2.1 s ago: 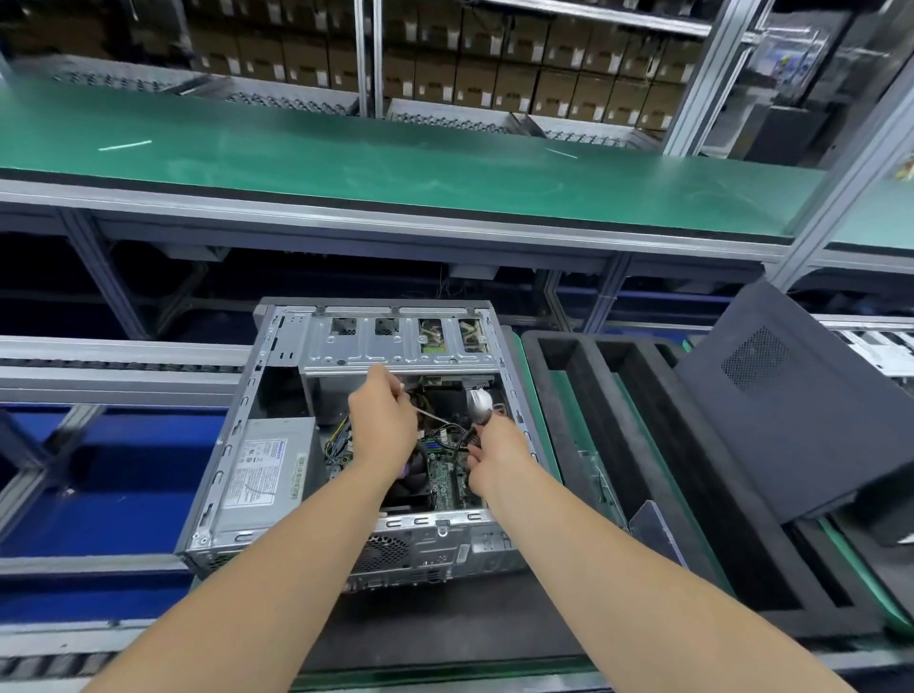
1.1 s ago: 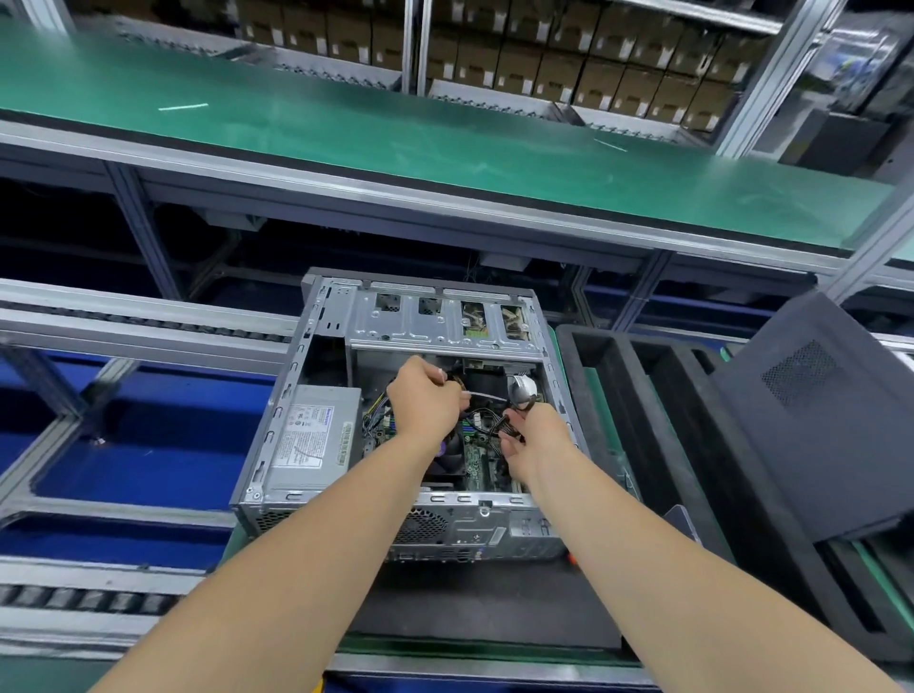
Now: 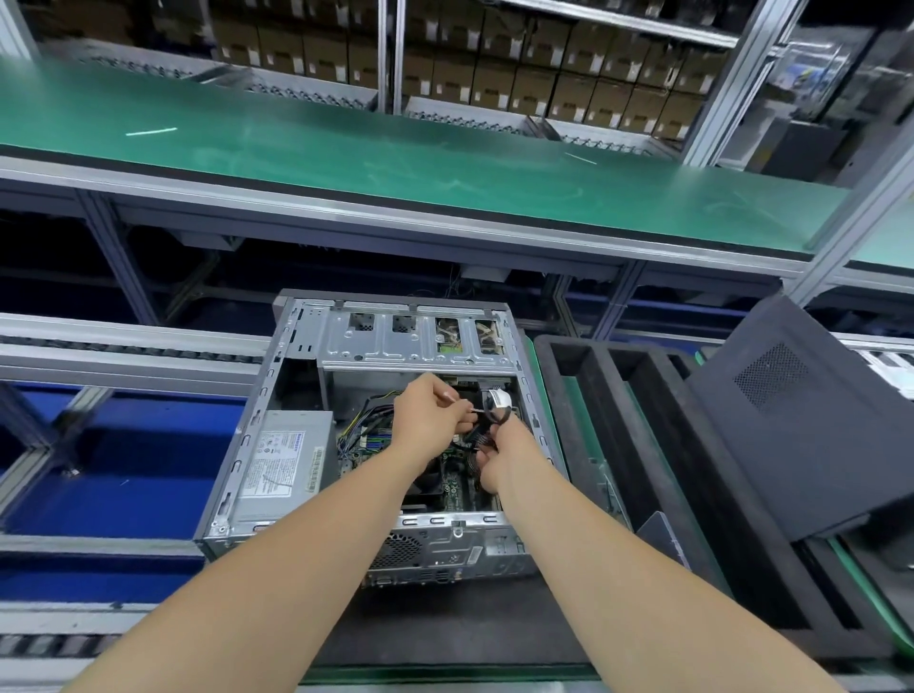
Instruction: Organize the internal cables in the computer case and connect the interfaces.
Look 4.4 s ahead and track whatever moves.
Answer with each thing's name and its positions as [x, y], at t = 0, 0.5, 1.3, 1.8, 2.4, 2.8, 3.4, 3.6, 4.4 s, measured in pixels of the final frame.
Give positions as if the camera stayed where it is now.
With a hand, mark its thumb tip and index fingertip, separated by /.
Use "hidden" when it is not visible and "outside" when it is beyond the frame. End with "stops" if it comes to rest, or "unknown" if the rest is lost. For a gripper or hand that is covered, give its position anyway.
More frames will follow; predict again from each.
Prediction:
black cable bundle with white connector: [497, 409] [497, 407] [496, 412] [476, 416] [480, 423] [475, 424] [491, 408] stops
left hand: [462, 404]/[452, 403] [491, 410]/[488, 406] [482, 414]/[482, 408] [475, 392]/[471, 393] [477, 393]/[475, 391] [473, 397]/[471, 394] [475, 388]/[466, 384] [467, 388]/[467, 377] [464, 382]/[465, 376]
right hand: [488, 415]/[482, 419] [497, 404]/[487, 408] [513, 403]/[482, 406] [489, 379]/[499, 394] [461, 371]/[459, 375] [468, 367]/[470, 371] [474, 365]/[477, 373] [478, 371]/[476, 377] [481, 374]/[479, 378]

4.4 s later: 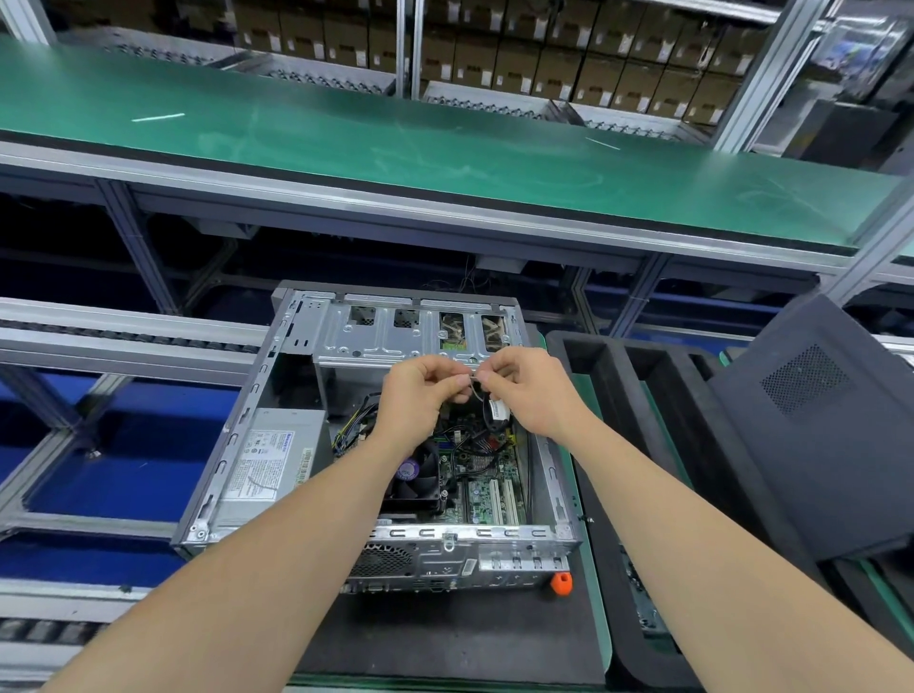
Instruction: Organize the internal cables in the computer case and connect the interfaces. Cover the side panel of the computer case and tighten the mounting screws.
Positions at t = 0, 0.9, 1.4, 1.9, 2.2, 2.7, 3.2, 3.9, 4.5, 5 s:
white zip tie: hidden [474, 370] [473, 375] [475, 370] [458, 373] [455, 385] [457, 385] [453, 415] hidden hidden
left hand: [465, 382]/[466, 375] [465, 382]/[469, 374] [466, 382]/[470, 376] [470, 376]/[471, 367] [467, 378]/[451, 367] [425, 380]/[418, 371] [422, 379]/[415, 371] [399, 412]/[412, 404] [483, 404]/[481, 410] [168, 408]/[193, 394]
right hand: [483, 374]/[481, 378] [482, 374]/[483, 376] [480, 375]/[482, 378] [478, 376]/[482, 377] [473, 380]/[475, 383] [483, 392]/[483, 395] [480, 395]/[484, 401] [497, 365]/[497, 393] [532, 353]/[517, 362] [218, 364]/[202, 387]

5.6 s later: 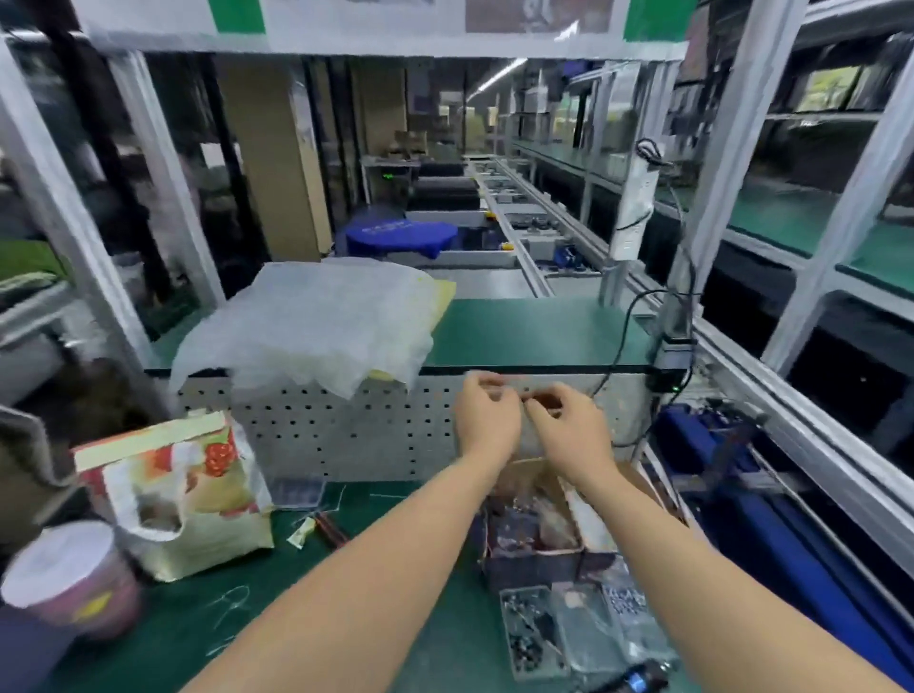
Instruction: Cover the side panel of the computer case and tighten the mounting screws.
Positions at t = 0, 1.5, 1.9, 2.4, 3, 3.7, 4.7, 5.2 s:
translucent white packing bag: [357, 326] [454, 292] [584, 282] outside outside outside outside outside
left hand: [504, 390]/[503, 383] [368, 363]/[370, 367] [600, 320]/[586, 324] outside outside outside outside outside
right hand: [531, 404]/[524, 402] [472, 327]/[464, 310] [631, 309]/[608, 304] outside outside outside outside outside

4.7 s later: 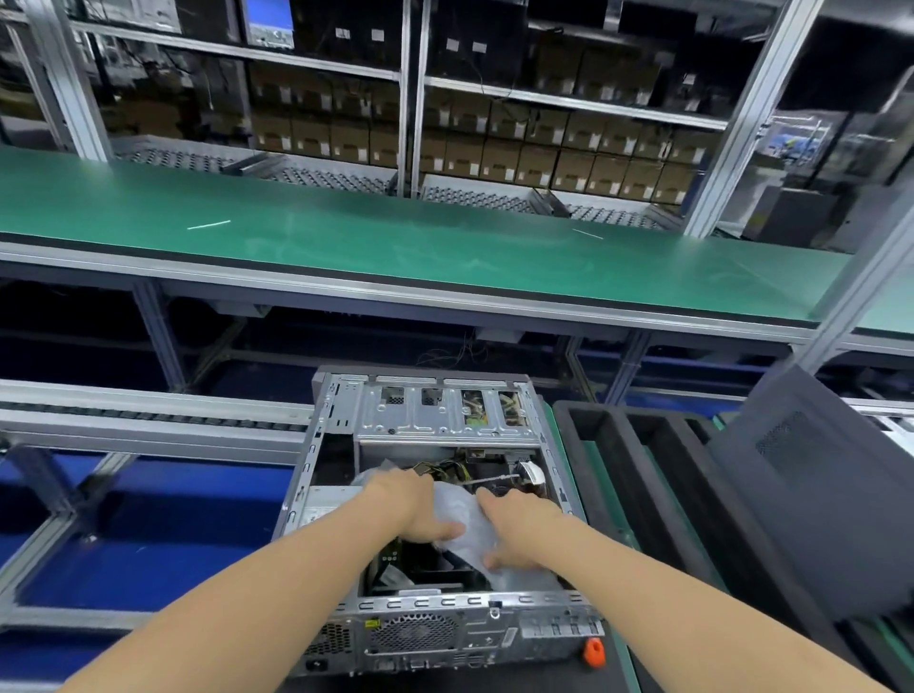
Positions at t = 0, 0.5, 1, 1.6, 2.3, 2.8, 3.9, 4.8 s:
translucent white packing bag: [460, 522] [439, 531] [454, 527] [454, 527] [454, 527] [454, 527] [454, 527] hidden
dark gray vented side panel: [820, 486] [820, 486] [820, 486] [820, 486] [794, 479] [796, 411] [404, 404] [408, 489]
left hand: [458, 528]/[413, 489] [461, 525]/[428, 494] [490, 453]/[502, 457] [692, 475]/[714, 478] outside/[912, 494] [908, 458]/[879, 429] [402, 496]/[385, 471] [386, 634]/[374, 592]
right hand: [488, 563]/[484, 499] [465, 539]/[476, 511] [511, 480]/[501, 480] [738, 454]/[730, 456] outside outside [515, 569]/[523, 443] [497, 658]/[439, 593]

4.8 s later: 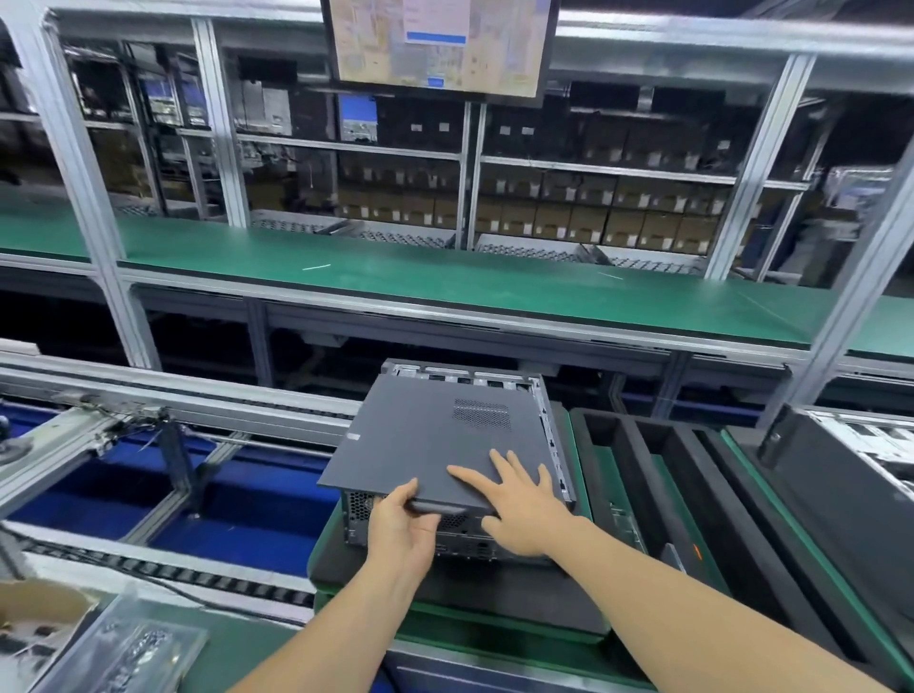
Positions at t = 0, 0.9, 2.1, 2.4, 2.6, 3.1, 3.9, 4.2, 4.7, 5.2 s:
dark gray vented side panel: [443, 440] [457, 437] [454, 439] [456, 439] [456, 436] [456, 427] stops
left hand: [420, 485]/[414, 472] [420, 489]/[414, 484] [398, 523]/[445, 452] [396, 514]/[450, 457] [443, 516]/[453, 455] [451, 485]/[438, 430] [446, 484]/[407, 418] [444, 479]/[395, 416] [442, 478]/[394, 416] [421, 428]/[392, 410]
right hand: [488, 512]/[452, 461] [496, 507]/[466, 457] [487, 512]/[468, 451] [477, 513]/[468, 451] [466, 521]/[471, 447] [468, 500]/[491, 434] [512, 488]/[544, 446] [514, 488]/[561, 448] [520, 489]/[549, 464] [546, 441]/[551, 445]

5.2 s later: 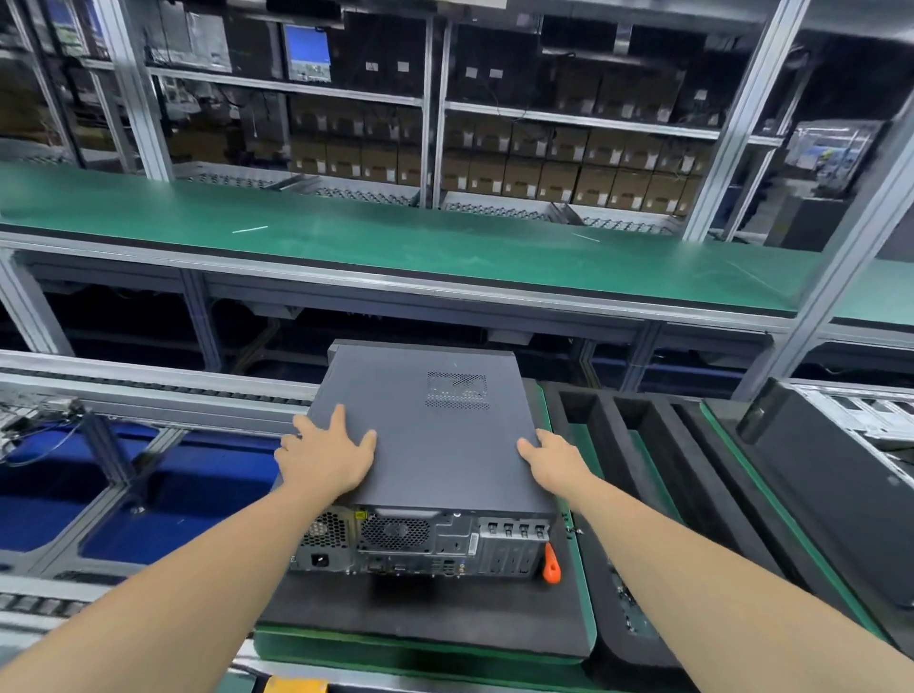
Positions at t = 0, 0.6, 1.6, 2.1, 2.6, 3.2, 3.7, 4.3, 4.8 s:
dark gray vented side panel: [421, 426] [425, 448] [425, 427] stops
left hand: [372, 429]/[337, 407] [355, 358]/[325, 377] [393, 421]/[373, 404] [284, 503]/[278, 483] outside outside outside outside [138, 660]/[145, 669]
right hand: [522, 438]/[527, 440] [509, 362]/[516, 382] [502, 403]/[510, 426] [378, 503]/[358, 500] [135, 662]/[105, 673] outside outside outside outside

